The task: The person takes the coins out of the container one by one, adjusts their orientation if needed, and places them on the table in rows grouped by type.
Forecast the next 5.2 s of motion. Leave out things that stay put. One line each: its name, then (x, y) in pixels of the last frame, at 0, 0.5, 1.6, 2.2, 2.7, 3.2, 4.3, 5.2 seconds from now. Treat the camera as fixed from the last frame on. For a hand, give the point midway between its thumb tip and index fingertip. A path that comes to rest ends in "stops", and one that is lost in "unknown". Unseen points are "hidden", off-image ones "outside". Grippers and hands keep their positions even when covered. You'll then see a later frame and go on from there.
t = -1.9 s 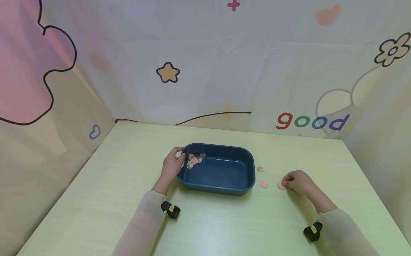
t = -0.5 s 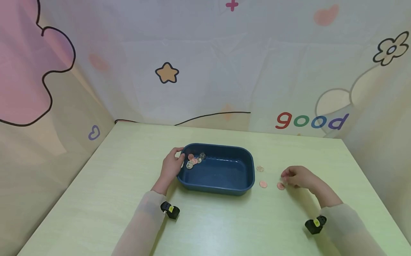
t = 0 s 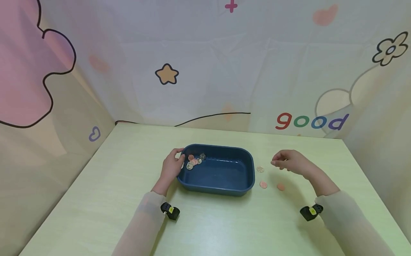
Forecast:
silver coin: (202, 156) (202, 156) (202, 156) (202, 156) (202, 156) (203, 161) (205, 168) (202, 160)
right hand: (270, 161) (253, 149) (218, 147) (212, 153) (208, 157) (207, 157) (207, 165) (205, 155)

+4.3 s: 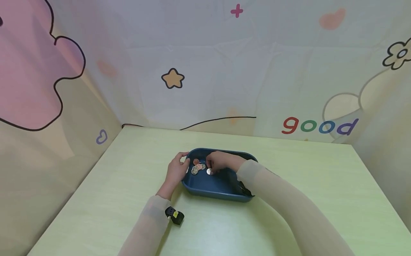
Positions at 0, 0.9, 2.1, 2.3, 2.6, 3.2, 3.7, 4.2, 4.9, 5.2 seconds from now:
silver coin: (209, 171) (207, 163) (257, 161) (263, 164) (271, 167) (282, 172) stops
right hand: (212, 168) (210, 159) (256, 157) (262, 160) (270, 163) (281, 169) stops

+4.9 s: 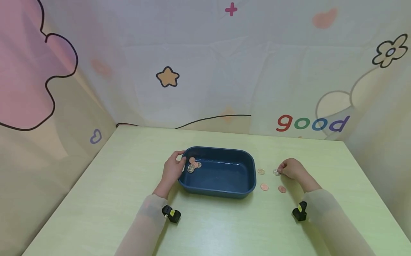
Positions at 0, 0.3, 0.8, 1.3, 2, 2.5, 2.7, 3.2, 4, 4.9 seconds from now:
right hand: (276, 169) (276, 169) (276, 167) (274, 151) (248, 144) (227, 150) (221, 152) (209, 157) (200, 162) (199, 165)

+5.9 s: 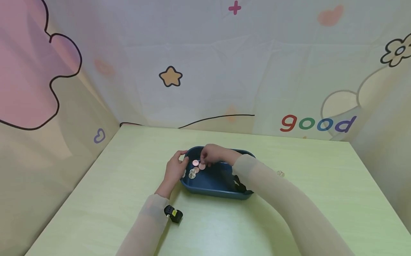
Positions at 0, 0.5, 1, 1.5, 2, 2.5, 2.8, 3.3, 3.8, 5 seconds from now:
copper coin: (202, 166) (206, 161) (222, 159) (249, 161) (269, 171) (288, 179) (298, 185) (308, 190) stops
right hand: (206, 161) (210, 156) (225, 155) (249, 157) (268, 166) (287, 174) (296, 178) (306, 183) stops

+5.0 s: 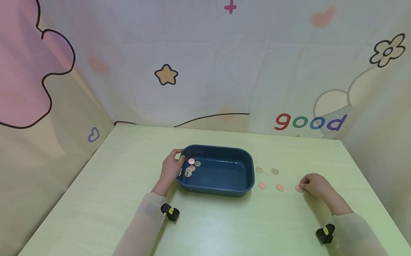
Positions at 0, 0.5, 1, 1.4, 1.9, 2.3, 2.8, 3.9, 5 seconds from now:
right hand: (297, 181) (296, 177) (288, 157) (270, 144) (242, 142) (226, 146) (210, 151) (201, 162) (201, 165)

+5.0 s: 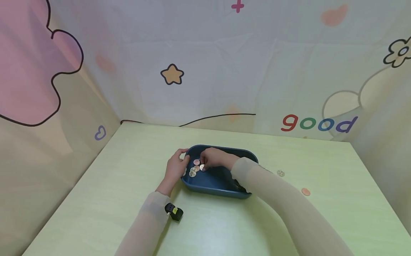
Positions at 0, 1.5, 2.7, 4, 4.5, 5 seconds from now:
pale gold coin: (202, 167) (235, 153) (294, 169) (299, 174) (298, 174) hidden
right hand: (205, 165) (237, 149) (293, 164) (299, 170) (298, 170) unknown

